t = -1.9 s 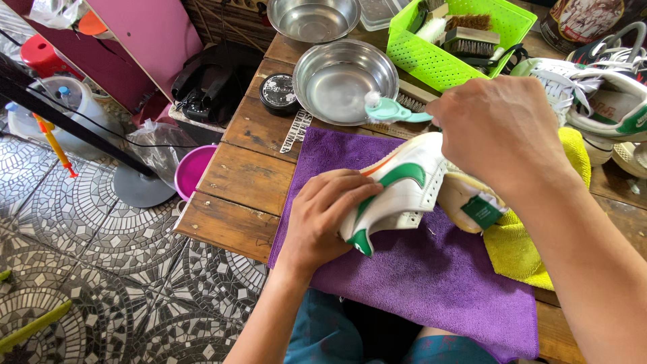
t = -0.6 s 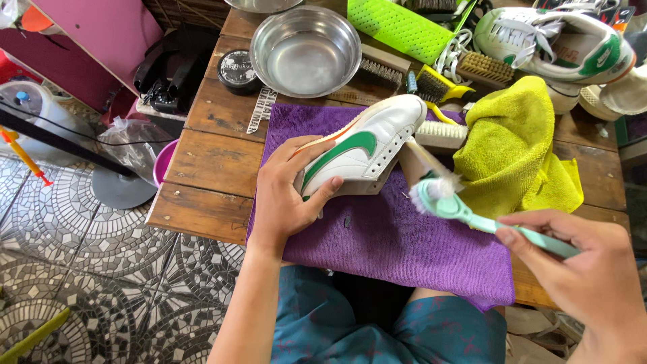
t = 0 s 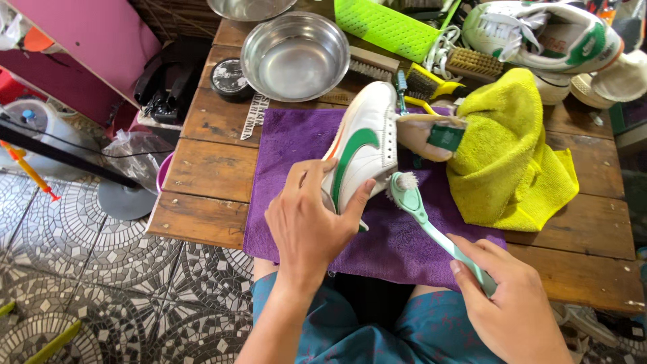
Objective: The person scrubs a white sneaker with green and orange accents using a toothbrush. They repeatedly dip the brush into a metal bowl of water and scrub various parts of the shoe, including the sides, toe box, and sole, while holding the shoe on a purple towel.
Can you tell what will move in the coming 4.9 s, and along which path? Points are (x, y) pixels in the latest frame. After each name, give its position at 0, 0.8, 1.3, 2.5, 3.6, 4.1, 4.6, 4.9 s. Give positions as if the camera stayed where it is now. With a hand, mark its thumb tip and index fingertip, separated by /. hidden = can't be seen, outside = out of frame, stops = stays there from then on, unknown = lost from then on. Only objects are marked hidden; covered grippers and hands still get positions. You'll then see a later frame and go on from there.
white sneaker with green swoosh and orange stripe: (364, 150) (366, 184) (380, 175) (367, 170) stops
mint green long-handled brush: (437, 235) (449, 239) (398, 193) (397, 202) (409, 227) (409, 206) (408, 193) (421, 204)
left hand: (369, 182)/(333, 166) (412, 160)/(403, 158) (414, 143)/(410, 163) (393, 104)/(401, 97) (389, 97)/(400, 89) (393, 104)/(404, 95) stops
right hand: (455, 265)/(444, 238) (465, 278)/(459, 244) (410, 224)/(408, 197) (420, 238)/(410, 220) (424, 255)/(421, 232) (423, 230)/(421, 215) (426, 213)/(422, 213) (441, 223)/(436, 230)

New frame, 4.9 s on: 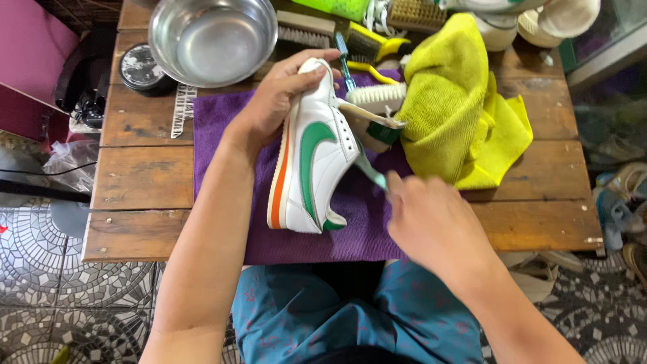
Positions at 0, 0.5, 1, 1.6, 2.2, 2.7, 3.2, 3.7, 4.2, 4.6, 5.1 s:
white sneaker with green swoosh and orange stripe: (311, 152) (311, 151) (309, 148) (309, 148) (307, 150) (307, 149) (304, 146) (295, 150) (303, 150) stops
mint green long-handled brush: (377, 178) (359, 172) (365, 211) (347, 178) (359, 215) (347, 193) (358, 209) (345, 208) (346, 172) (349, 174) (349, 194)
left hand: (326, 72)/(342, 55) (324, 68)/(339, 54) (321, 65)/(335, 49) (319, 67)/(337, 53) (314, 66)/(333, 54) (314, 70)/(336, 54) (311, 64)/(334, 50) (311, 66)/(339, 53) (315, 70)/(336, 58) stops
right hand: (398, 194)/(396, 202) (379, 200)/(370, 177) (386, 236)/(379, 217) (363, 197)/(362, 196) (389, 253)/(374, 216) (372, 229)/(363, 193) (379, 237)/(376, 212) (365, 237)/(363, 213) (365, 204)/(361, 198) (366, 191)/(371, 195) (367, 216)/(363, 199)

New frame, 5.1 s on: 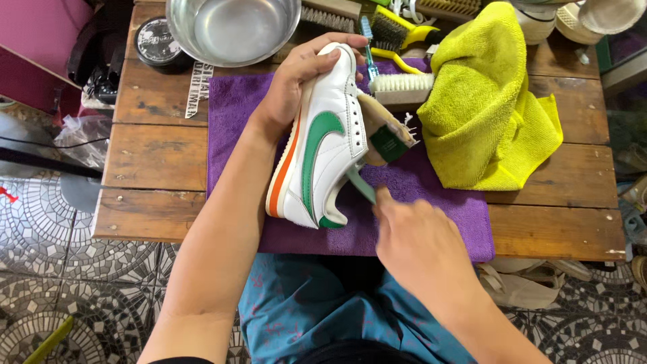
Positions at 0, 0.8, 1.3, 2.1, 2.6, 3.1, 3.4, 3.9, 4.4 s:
mint green long-handled brush: (365, 188) (373, 186) (370, 219) (354, 223) (359, 191) (368, 174) (368, 173) (365, 161) (371, 165)
right hand: (383, 212)/(379, 194) (406, 220)/(398, 211) (388, 255)/(391, 228) (369, 251)/(372, 228) (386, 218)/(384, 214) (387, 196)/(387, 195) (397, 210)/(388, 192) (387, 191)/(383, 185) (384, 181)/(390, 187)

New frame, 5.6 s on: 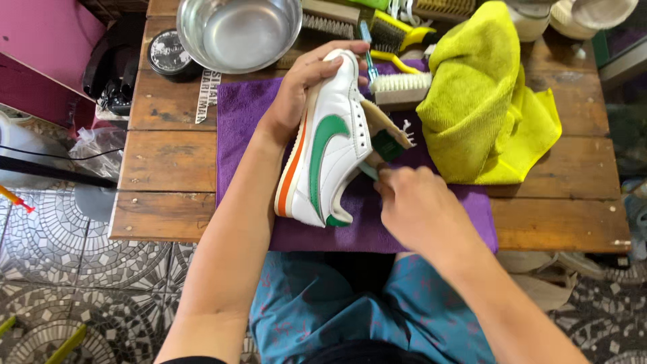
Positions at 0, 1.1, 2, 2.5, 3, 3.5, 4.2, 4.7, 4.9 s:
white sneaker with green swoosh and orange stripe: (326, 142) (312, 133) (318, 133) (319, 134) (322, 136) (317, 140) stops
mint green long-handled brush: (371, 173) (394, 126) (404, 110) (406, 116) (412, 113) (403, 124) (410, 118) (391, 151) (400, 142)
yellow microfiber cloth: (485, 104) (498, 76) (487, 65) (491, 73) (500, 76) (493, 76) (496, 83) (488, 90) (492, 85)
left hand: (341, 64)/(367, 46) (311, 48)/(337, 27) (334, 56)/(358, 36) (335, 56)/(359, 38) (337, 55)/(362, 38) (331, 55)/(359, 39) (336, 61)/(360, 38) stops
right hand: (385, 187)/(381, 191) (386, 83)/(405, 114) (374, 100)/(400, 125) (390, 92)/(409, 119) (397, 92)/(414, 111) (376, 108)/(384, 130) (401, 101)/(410, 117) (376, 132)/(399, 151) (388, 120)/(411, 141)

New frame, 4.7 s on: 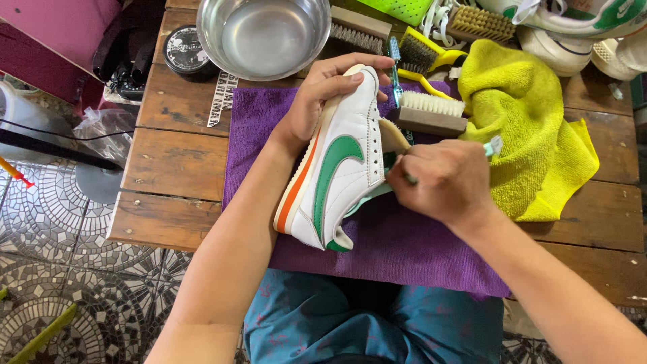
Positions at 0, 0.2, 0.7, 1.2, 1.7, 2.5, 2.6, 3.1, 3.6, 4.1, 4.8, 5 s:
mint green long-handled brush: (412, 180) (422, 171) (440, 164) (423, 180) (427, 173) (422, 224) (410, 229) (380, 234) (368, 206) (372, 208) (366, 239) (372, 253)
yellow microfiber cloth: (526, 129) (531, 123) (532, 123) (528, 125) (532, 127) (540, 132) stops
right hand: (398, 158)/(420, 181) (412, 147)/(434, 172) (432, 141)/(446, 169) (413, 154)/(431, 180) (420, 150)/(439, 177) (440, 246)/(432, 229) (428, 256)/(420, 227) (394, 268)/(395, 243) (381, 233)/(382, 206) (392, 246)/(386, 208) (373, 271)/(381, 247) (385, 295)/(391, 264)

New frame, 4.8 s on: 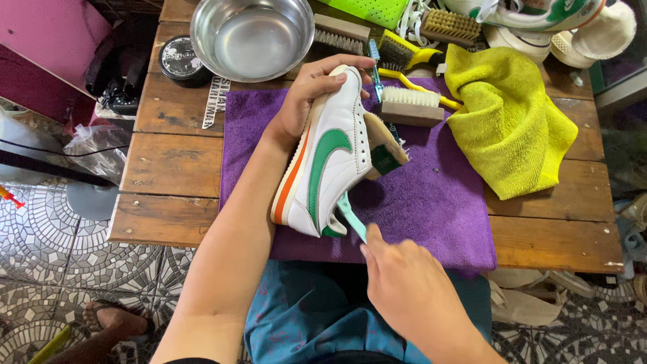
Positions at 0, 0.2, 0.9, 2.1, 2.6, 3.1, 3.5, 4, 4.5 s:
mint green long-handled brush: (357, 224) (363, 238) (359, 206) (368, 213) (367, 206) (369, 236) (366, 220) (380, 224) (385, 213)
right hand: (365, 253)/(372, 232) (378, 276)/(382, 248) (368, 231)/(377, 218) (392, 260)/(385, 218) (385, 241)/(383, 209) (383, 273)/(390, 242) (379, 252)/(384, 224) (396, 254)/(399, 231) (399, 237)/(397, 220)

